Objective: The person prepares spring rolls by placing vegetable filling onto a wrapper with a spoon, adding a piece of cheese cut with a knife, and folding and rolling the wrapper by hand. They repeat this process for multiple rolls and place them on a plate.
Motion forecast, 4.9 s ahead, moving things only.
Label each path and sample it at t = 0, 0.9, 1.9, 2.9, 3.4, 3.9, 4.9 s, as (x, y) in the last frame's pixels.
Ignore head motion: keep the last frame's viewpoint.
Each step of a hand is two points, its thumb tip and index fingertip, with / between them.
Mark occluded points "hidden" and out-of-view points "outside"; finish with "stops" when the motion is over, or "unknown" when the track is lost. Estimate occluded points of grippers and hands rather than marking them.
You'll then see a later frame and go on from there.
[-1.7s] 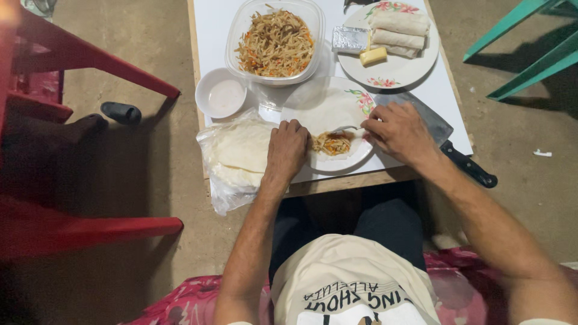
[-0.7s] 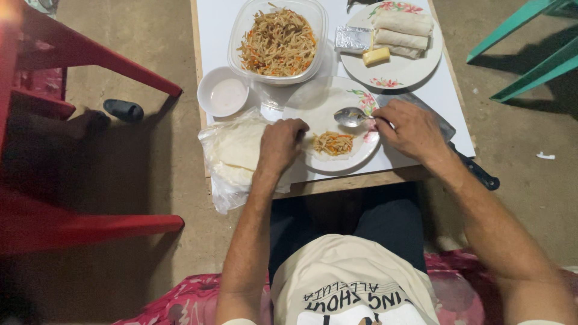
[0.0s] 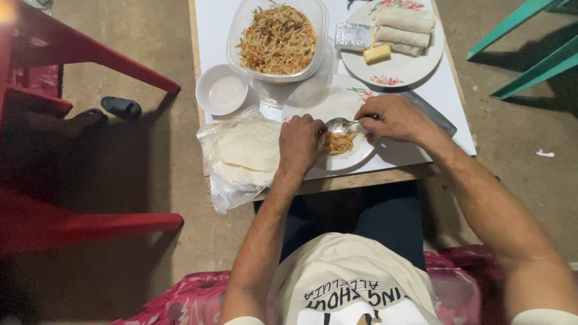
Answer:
metal spoon: (348, 124) (336, 98) (298, 70) stops
cleaver with black handle: (444, 127) (444, 127) (444, 127) (453, 131) (427, 96) (435, 92) (417, 51)
small yellow cheese block: (377, 54) (377, 54) (377, 54) (380, 71) (363, 66) (363, 71) (375, 75)
left hand: (328, 135)/(323, 132) (288, 125)/(288, 119) (316, 96)/(320, 85) (367, 73)/(369, 63) (366, 68)/(356, 61) (377, 76)/(363, 65) (385, 91)/(370, 63)
right hand: (364, 122)/(361, 117) (356, 98)/(351, 94) (403, 87)/(405, 83) (456, 162)/(464, 145) (429, 125)/(431, 115) (431, 119)/(433, 106) (420, 107)/(416, 75)

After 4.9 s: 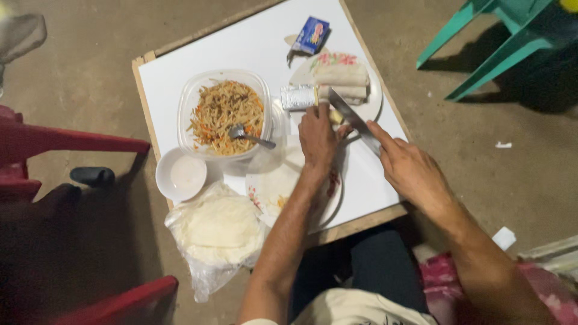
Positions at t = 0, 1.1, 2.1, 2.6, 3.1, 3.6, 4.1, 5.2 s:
cleaver with black handle: (363, 129) (367, 141) (389, 160) (397, 149) (407, 151) (381, 133) (376, 131) (393, 134)
small yellow cheese block: (335, 116) (337, 121) (329, 120) (341, 122) (352, 124) (352, 117) (352, 122) (360, 128)
left hand: (348, 129)/(328, 105) (341, 126)/(330, 114) (334, 128)/(329, 108) (322, 108)/(329, 102) (347, 119)/(349, 113) (351, 126)/(347, 122) (348, 126)/(345, 119) (351, 117)/(340, 102)
right hand: (383, 152)/(372, 121) (380, 155)/(368, 122) (401, 160)/(389, 134) (409, 151)/(401, 125) (416, 161)/(415, 130) (396, 149)/(384, 120) (394, 144)/(379, 117) (406, 151)/(403, 130)

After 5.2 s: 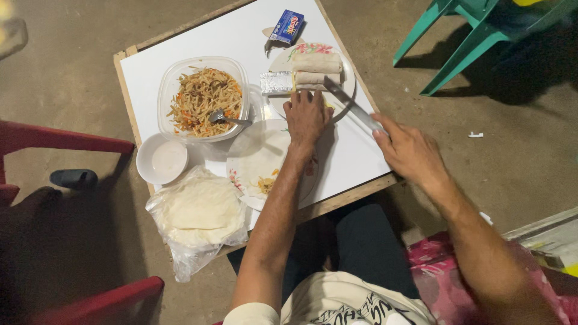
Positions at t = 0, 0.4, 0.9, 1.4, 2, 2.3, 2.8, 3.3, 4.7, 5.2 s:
cleaver with black handle: (362, 116) (379, 132) (360, 130) (368, 124) stops
small yellow cheese block: (329, 107) (295, 102) stops
thin yellow cheese slice: hidden hidden (300, 93) (300, 104) (307, 105) (309, 106) (293, 107) (279, 105) (275, 181) (277, 177)
left hand: (328, 107)/(317, 93) (322, 113)/(315, 98) (303, 98)/(300, 90) (304, 110)/(301, 102) (305, 112)/(303, 105) (306, 108)/(305, 105) (290, 99)/(292, 100) (286, 106)/(279, 97) (269, 193)/(269, 180) (263, 184)/(266, 174)
right hand: (376, 132)/(374, 114) (389, 155)/(395, 136) (360, 159)/(366, 139) (330, 129)/(333, 113) (312, 112)/(311, 106) (311, 110)/(311, 106) (309, 107)/(311, 103) (313, 104)/(312, 97) (290, 182)/(284, 176) (289, 171)/(273, 161)

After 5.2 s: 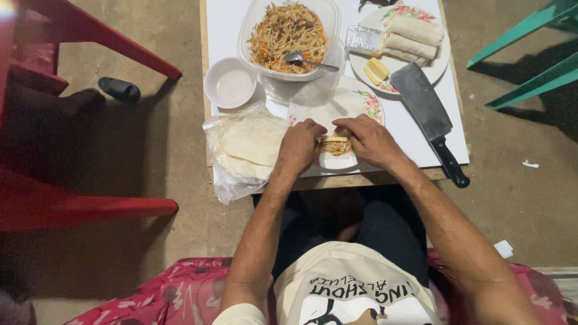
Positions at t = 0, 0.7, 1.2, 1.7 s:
left hand: (318, 143)/(324, 134) (325, 160)/(323, 156) (326, 151)/(321, 145) (327, 151)/(327, 145)
right hand: (350, 137)/(337, 123) (349, 163)/(350, 157) (350, 153)/(352, 148) (353, 154)/(350, 145)

